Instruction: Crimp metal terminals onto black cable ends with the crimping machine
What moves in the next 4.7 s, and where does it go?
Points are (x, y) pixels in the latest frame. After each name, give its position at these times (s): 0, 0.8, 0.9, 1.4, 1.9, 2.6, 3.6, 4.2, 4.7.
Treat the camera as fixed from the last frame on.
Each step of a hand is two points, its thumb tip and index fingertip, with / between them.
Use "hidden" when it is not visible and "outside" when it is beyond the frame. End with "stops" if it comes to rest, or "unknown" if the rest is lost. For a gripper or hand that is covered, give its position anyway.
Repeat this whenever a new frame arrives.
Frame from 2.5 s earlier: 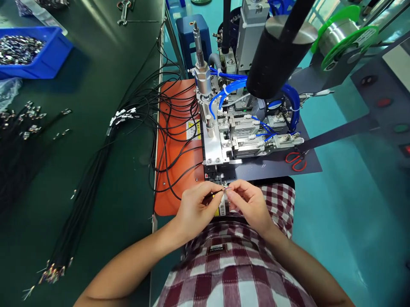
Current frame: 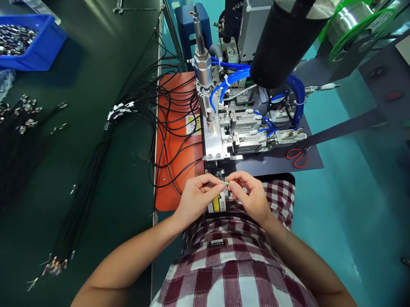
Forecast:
black cable: (168, 173) (168, 173) (169, 170) (170, 163) stops
left hand: (227, 185)/(224, 188) (224, 185)/(221, 185) (218, 181)/(220, 181) (213, 177)/(219, 173) (213, 174)/(218, 171) (214, 174)/(218, 171) (211, 175)/(218, 172) (212, 181)/(218, 172) (212, 180)/(217, 172)
right hand: (229, 182)/(227, 182) (227, 179)/(230, 186) (227, 175)/(230, 182) (225, 168)/(228, 173) (225, 168)/(227, 173) (226, 168)/(227, 173) (226, 169)/(228, 173) (225, 176)/(226, 180) (227, 170)/(228, 175)

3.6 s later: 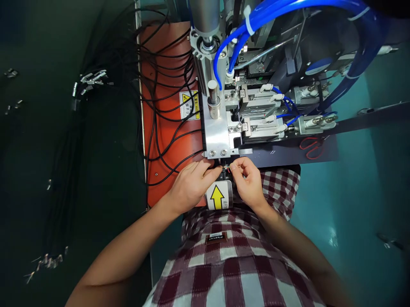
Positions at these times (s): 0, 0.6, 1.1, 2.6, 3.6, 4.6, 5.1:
black cable: (161, 159) (162, 160) (160, 159) (161, 158) (159, 157) (169, 131) hidden
left hand: (212, 172)/(220, 168) (214, 179)/(221, 168) (213, 178)/(220, 168) (214, 178)/(220, 168) (209, 178)/(221, 169) (183, 174)/(194, 165) (109, 193)/(135, 178)
right hand: (231, 164)/(232, 169) (230, 173)/(230, 177) (232, 165)/(233, 171) (229, 163)/(230, 168) (231, 161)/(231, 168) (258, 171)/(253, 173) (257, 176)/(253, 182)

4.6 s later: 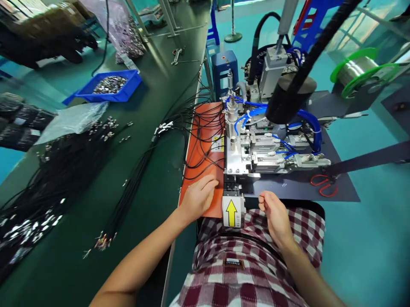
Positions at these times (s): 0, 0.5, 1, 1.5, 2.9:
black cable: hidden (184, 168) (209, 182) (200, 188) (196, 183)
left hand: (208, 186)/(216, 181) (175, 181)/(186, 177) (273, 298)/(276, 285) (236, 216)/(234, 225) (235, 203)/(241, 208)
right hand: (264, 192)/(261, 195) (261, 191)/(259, 197) (240, 219)/(235, 208) (243, 216)/(241, 207) (245, 195)/(244, 199)

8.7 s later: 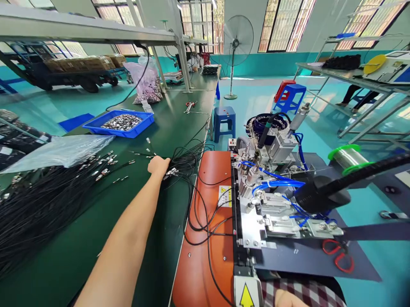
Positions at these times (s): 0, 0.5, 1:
bunch of black cables: (181, 160) (201, 162) (223, 174)
left hand: (167, 153)/(163, 154) (193, 153)/(186, 158) (227, 254)/(229, 251)

